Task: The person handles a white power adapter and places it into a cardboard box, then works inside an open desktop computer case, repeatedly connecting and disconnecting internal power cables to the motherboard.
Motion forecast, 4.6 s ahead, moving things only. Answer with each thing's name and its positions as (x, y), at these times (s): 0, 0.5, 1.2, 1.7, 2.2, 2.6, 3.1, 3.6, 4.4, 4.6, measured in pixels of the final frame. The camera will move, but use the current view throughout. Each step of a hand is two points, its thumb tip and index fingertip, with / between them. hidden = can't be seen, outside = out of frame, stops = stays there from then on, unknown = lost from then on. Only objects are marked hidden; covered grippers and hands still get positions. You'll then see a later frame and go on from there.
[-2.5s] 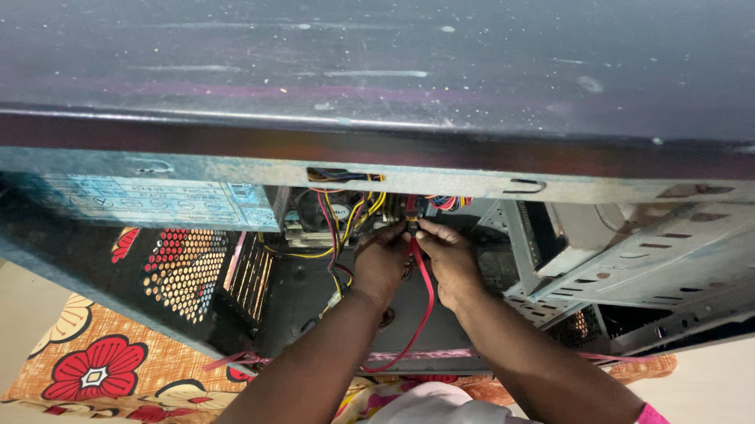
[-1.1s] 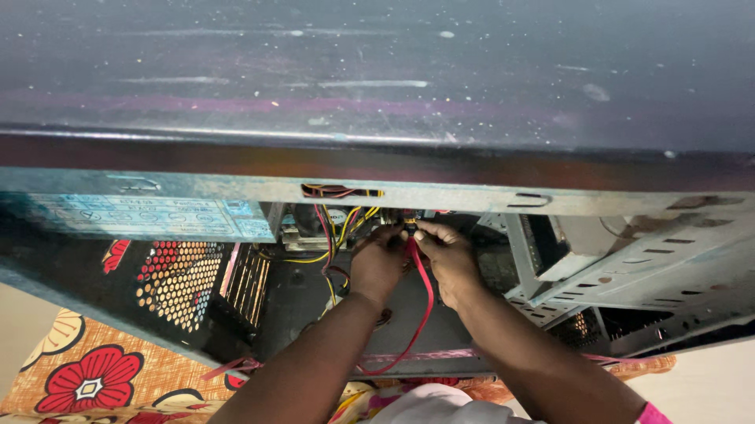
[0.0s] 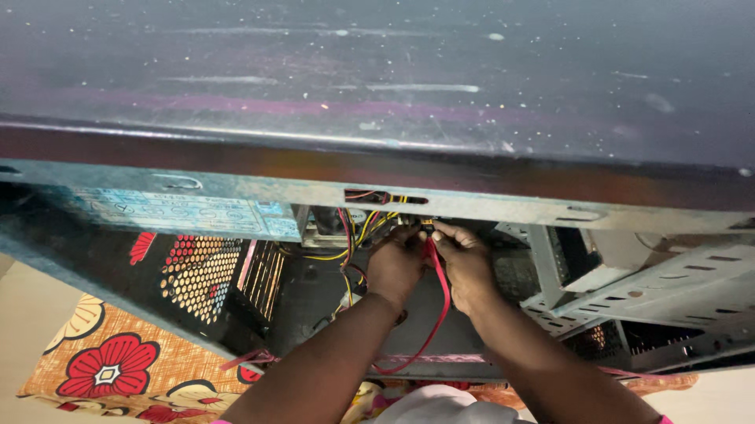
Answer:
multicolored power cable with black SATA connector: (348, 293) (348, 293) (348, 293) (348, 293) (348, 293) (342, 358) (342, 345) (403, 379) outside (391, 415)
left hand: (423, 237)/(420, 227) (421, 235)/(420, 227) (417, 255)/(415, 227) (421, 270)/(424, 259) (408, 335)/(406, 318) (338, 335)/(322, 325) (343, 354)/(336, 342) (372, 353)/(386, 353) (393, 382)/(404, 347) (393, 382)/(401, 344)
right hand: (436, 234)/(429, 225) (434, 234)/(428, 225) (445, 242)/(435, 232) (439, 258)/(430, 247) (427, 292)/(423, 275) (392, 326)/(381, 313) (395, 309)/(395, 291) (437, 290)/(438, 287) (425, 394)/(425, 367) (426, 380)/(427, 341)

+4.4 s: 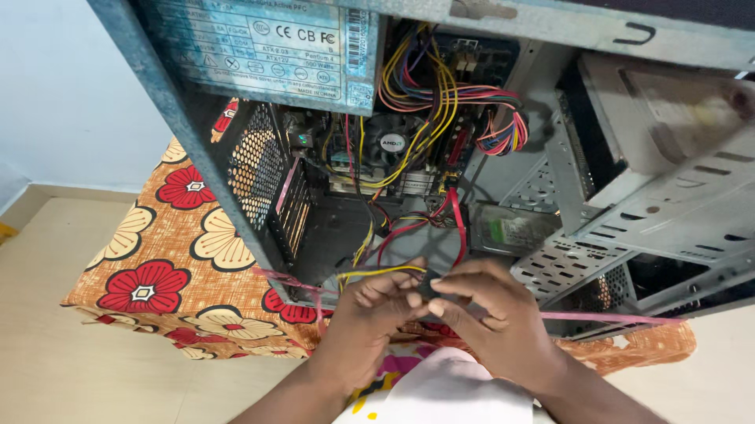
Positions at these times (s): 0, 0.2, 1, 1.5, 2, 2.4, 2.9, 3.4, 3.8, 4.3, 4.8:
multicolored power cable with black SATA connector: (425, 283) (426, 285) (447, 280) (441, 295) (437, 293) (441, 279) (434, 282) (434, 285) (439, 281) stops
left hand: (414, 298)/(423, 274) (414, 297)/(420, 272) (444, 329)/(444, 309) (432, 311)/(426, 291) (427, 310)/(420, 287) (431, 304)/(421, 271) (428, 296)/(424, 271) (433, 290)/(426, 289) (424, 287)/(429, 275) (423, 277)/(432, 273) (439, 290)/(431, 261)
right hand: (442, 309)/(444, 285) (441, 303)/(443, 273) (465, 278)/(459, 271) (455, 309)/(452, 283) (454, 300)/(446, 293) (454, 298)/(441, 280) (454, 295)/(439, 285) (451, 307)/(440, 286) (453, 298)/(442, 279) (445, 304)/(439, 280) (444, 301)/(437, 270)

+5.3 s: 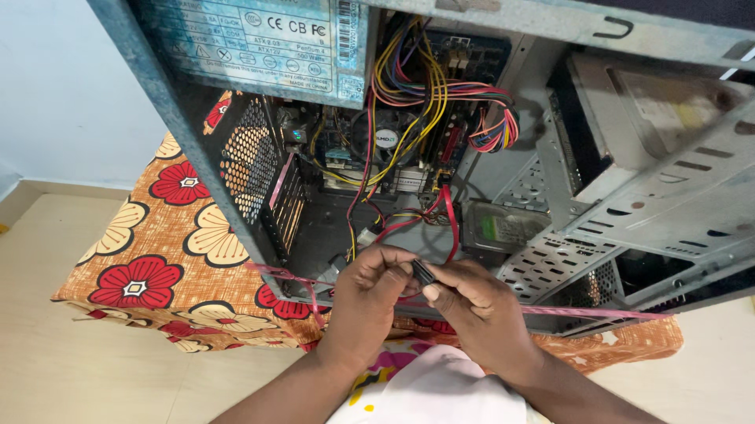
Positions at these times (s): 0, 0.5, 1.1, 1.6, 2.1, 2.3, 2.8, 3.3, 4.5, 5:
multicolored power cable with black SATA connector: (421, 272) (420, 268) (426, 268) (434, 264) (421, 275) (432, 266) (431, 257) (436, 254) (429, 262) (498, 213)
left hand: (405, 267)/(415, 260) (428, 286)/(417, 258) (405, 266)/(419, 257) (418, 273)/(424, 249) (412, 266)/(417, 257) (424, 286)/(428, 259) (419, 272)/(425, 257) (425, 277)/(430, 256) (405, 263)/(414, 269) (354, 238)/(357, 222)
right hand: (428, 293)/(422, 265) (429, 289)/(423, 263) (443, 287)/(437, 265) (444, 289)/(447, 255) (427, 297)/(424, 259) (440, 288)/(439, 258) (456, 270)/(443, 256) (443, 285)/(445, 251) (450, 280)/(440, 255) (498, 238)/(522, 211)

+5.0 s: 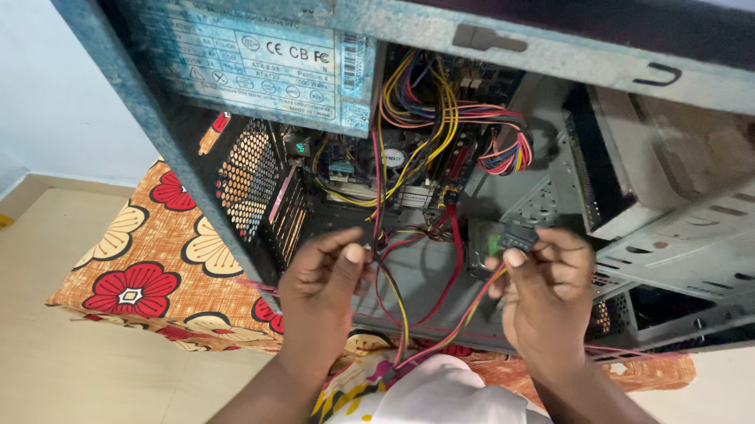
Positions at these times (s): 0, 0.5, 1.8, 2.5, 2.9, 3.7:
multicolored power cable with black SATA connector: (510, 241) (513, 232) (405, 239) (367, 261) (367, 261) hidden
left hand: (358, 258)/(361, 240) (404, 310)/(390, 287) (406, 274)/(390, 277) (444, 253)/(530, 184) (364, 253)/(445, 158) (361, 230)/(430, 143)
right hand: (508, 264)/(534, 237) (510, 241)/(547, 224) (444, 274)/(435, 255) outside/(627, 194) (723, 286)/(558, 150) (702, 267)/(554, 149)

